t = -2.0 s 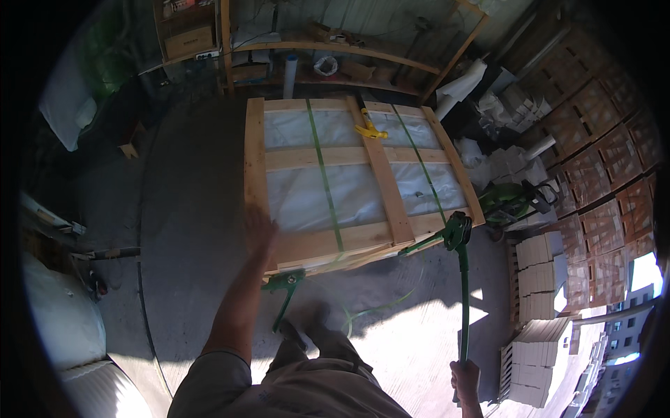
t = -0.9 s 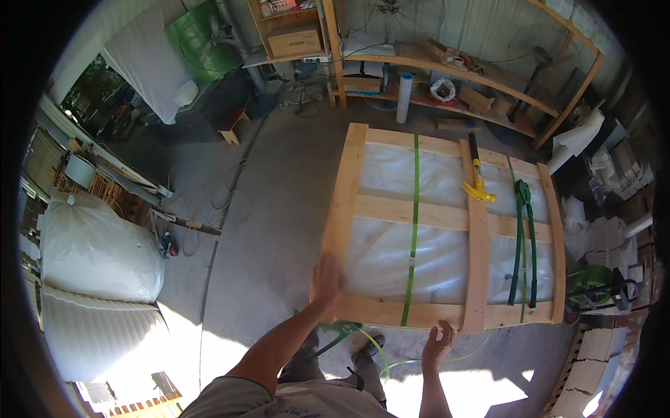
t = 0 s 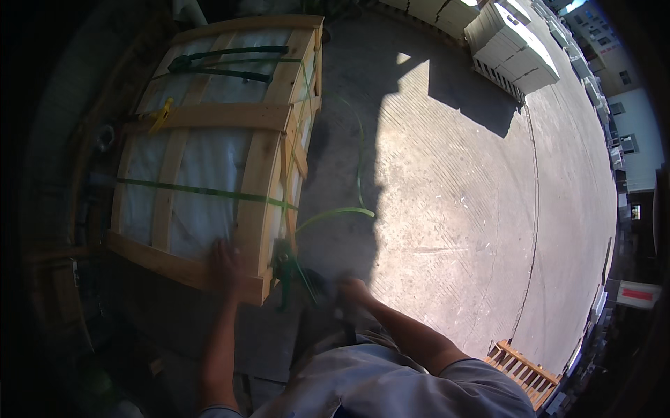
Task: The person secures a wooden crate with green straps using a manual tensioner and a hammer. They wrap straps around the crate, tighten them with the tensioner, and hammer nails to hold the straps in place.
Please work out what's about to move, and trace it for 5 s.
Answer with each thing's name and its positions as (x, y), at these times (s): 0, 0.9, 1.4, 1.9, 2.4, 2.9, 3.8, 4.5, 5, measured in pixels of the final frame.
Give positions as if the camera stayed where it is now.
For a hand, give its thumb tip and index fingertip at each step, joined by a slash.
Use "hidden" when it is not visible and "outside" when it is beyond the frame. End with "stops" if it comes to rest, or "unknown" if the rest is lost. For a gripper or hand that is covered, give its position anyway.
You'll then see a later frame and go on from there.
green manual strap tensioner: (287, 266) (287, 262) (283, 265) (297, 245) (354, 267) (332, 268) (291, 285) (290, 311) (275, 287)
long green plastic strap: (366, 212) (366, 212) (366, 212) (356, 204) (397, 204) (429, 133) (368, 200) (371, 239) (411, 222)
left hand: (235, 248)/(223, 239) (219, 251)/(214, 242) (221, 250)/(216, 240) (215, 249)/(211, 242) (224, 248)/(216, 241) (254, 252)/(248, 249) (294, 307)/(290, 310) (265, 330)/(263, 317) (273, 316)/(270, 319)
right hand: (336, 284)/(339, 285) (286, 290)/(278, 293) (278, 286)/(274, 293) (303, 264)/(310, 267) (349, 290)/(351, 302) (329, 298)/(327, 307) (306, 320)/(310, 320) (315, 288)/(324, 287) (301, 336)/(304, 331)

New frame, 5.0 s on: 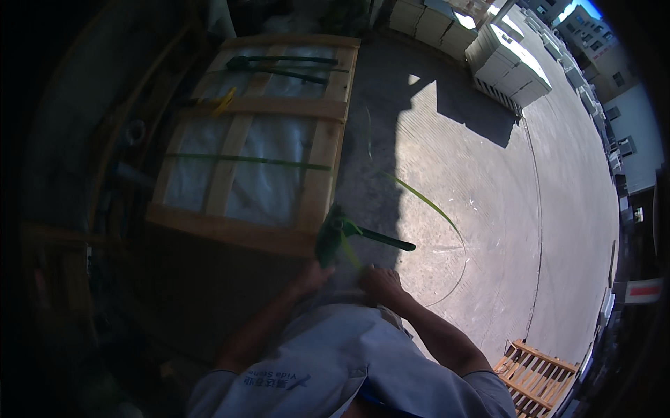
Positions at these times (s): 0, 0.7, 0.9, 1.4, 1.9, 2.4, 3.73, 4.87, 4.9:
green manual strap tensioner: (340, 236) (338, 237) (316, 227) (270, 225) (276, 222) stops
long green plastic strap: (434, 209) (410, 225) (369, 226) (396, 222) (386, 205) (364, 199) (362, 230) (355, 233) (356, 233)
left hand: (334, 269)/(328, 275) (336, 269)/(331, 278) (325, 252)/(325, 264) (282, 243)/(281, 252) (356, 208)/(353, 201) (375, 213)/(379, 215) (375, 251)/(381, 257) (316, 232)/(343, 230) (306, 237)/(337, 236)
right hand: (362, 283)/(364, 279) (380, 255)/(382, 253) (358, 256)/(359, 253) (395, 220)/(400, 224) (360, 225)/(361, 223) (392, 218)/(381, 195) (380, 196)/(376, 210) (371, 238)/(368, 232) (374, 234)/(370, 228)

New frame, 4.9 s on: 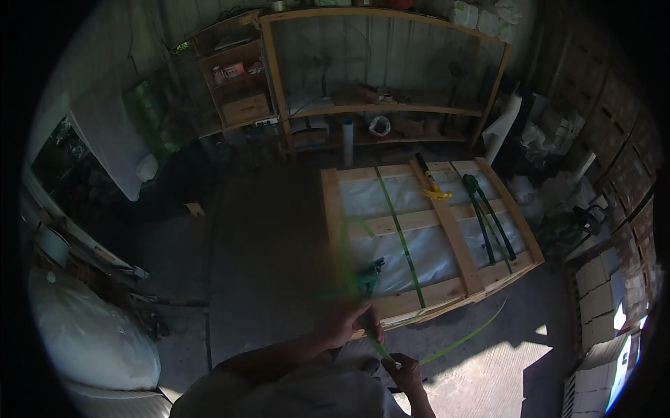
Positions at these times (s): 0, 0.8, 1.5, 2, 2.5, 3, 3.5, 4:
long green plastic strap: (379, 348) (368, 347) (253, 346) (222, 327) (234, 334) (243, 333) (262, 347) (296, 345)
left hand: (365, 302)/(374, 324) (325, 327)/(342, 332) (206, 309)/(207, 323) (147, 278)/(155, 279) (212, 302)/(209, 317) (182, 265)/(180, 276) (194, 273)/(188, 287) (165, 286)/(160, 299)
right hand: (384, 363)/(388, 358) (414, 359)/(421, 359) (291, 362)/(293, 355) (313, 370)/(327, 377) (259, 342)/(266, 341) (286, 348)/(293, 361) (221, 337)/(230, 343) (346, 345)/(356, 348)

